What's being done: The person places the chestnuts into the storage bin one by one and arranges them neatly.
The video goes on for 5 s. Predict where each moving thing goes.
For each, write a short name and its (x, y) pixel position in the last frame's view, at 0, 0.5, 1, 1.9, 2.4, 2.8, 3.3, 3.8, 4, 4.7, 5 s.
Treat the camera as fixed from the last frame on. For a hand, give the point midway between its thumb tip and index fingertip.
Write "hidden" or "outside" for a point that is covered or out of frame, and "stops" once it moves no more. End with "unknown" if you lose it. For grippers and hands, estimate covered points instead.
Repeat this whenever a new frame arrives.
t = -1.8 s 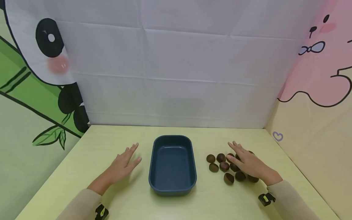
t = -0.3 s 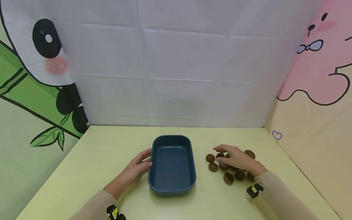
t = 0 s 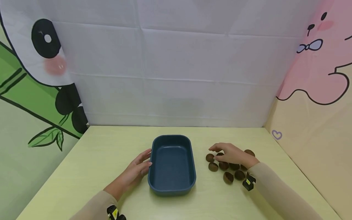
brown chestnut: (210, 158) (209, 157) (209, 157) (204, 139) (187, 136) (172, 137) (161, 144) (160, 148) stops
right hand: (207, 154) (203, 156) (203, 157) (197, 140) (180, 137) (166, 137) (155, 144) (154, 147) (154, 147) (157, 144) (161, 136)

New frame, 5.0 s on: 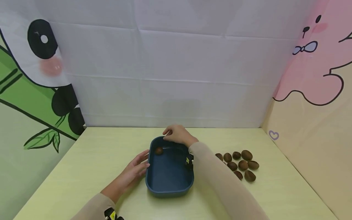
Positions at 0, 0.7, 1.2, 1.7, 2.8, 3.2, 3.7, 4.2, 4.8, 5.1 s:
brown chestnut: (211, 167) (211, 167) (211, 167) (210, 167) (205, 156) (192, 148) (172, 146) (159, 151) (157, 156) (158, 157)
right hand: (159, 137) (182, 140) (197, 157) (201, 166) (198, 157) (185, 150) (165, 148) (153, 152) (151, 157) (152, 156)

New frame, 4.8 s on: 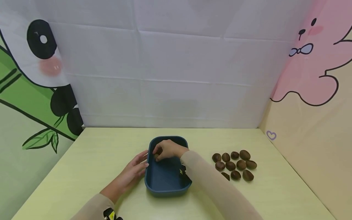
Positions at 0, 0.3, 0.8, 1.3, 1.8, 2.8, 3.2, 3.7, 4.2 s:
brown chestnut: (225, 176) (225, 176) (225, 176) (225, 176) (225, 176) (225, 176) (224, 178) (224, 176) (214, 160)
right hand: (150, 157) (151, 156) (153, 151) (160, 142) (179, 144) (215, 172) (217, 178) (217, 176) (206, 161)

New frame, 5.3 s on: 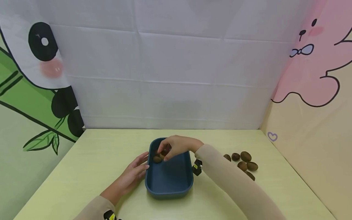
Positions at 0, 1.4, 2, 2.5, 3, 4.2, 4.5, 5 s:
brown chestnut: (163, 155) (156, 164) stops
brown chestnut: (220, 168) (220, 168) (220, 168) (220, 168) (220, 168) (221, 168) (220, 168) (215, 159)
right hand: (157, 156) (150, 164) (155, 159) (174, 157) (200, 158) (213, 168) (213, 168) (208, 159)

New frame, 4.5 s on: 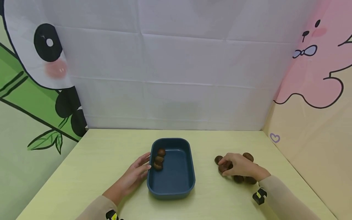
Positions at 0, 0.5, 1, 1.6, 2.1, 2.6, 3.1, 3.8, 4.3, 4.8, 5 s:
brown chestnut: (222, 169) (216, 160) (195, 155) (171, 160) (158, 168) (156, 173) stops
right hand: (215, 168) (210, 160) (189, 156) (165, 161) (153, 169) (152, 172) (152, 171) (168, 157) (198, 152) (211, 158) (212, 160)

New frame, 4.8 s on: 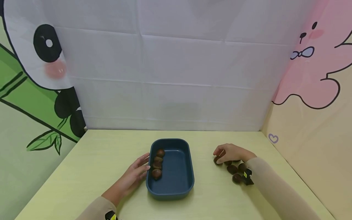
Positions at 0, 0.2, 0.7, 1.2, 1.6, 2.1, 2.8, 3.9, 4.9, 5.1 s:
brown chestnut: (218, 161) (218, 160) (217, 160) (214, 154) (204, 150) (183, 157) (161, 181) (158, 186) stops
right hand: (210, 158) (211, 160) (211, 160) (208, 155) (198, 151) (177, 158) (155, 181) (163, 174) (212, 170) (222, 173)

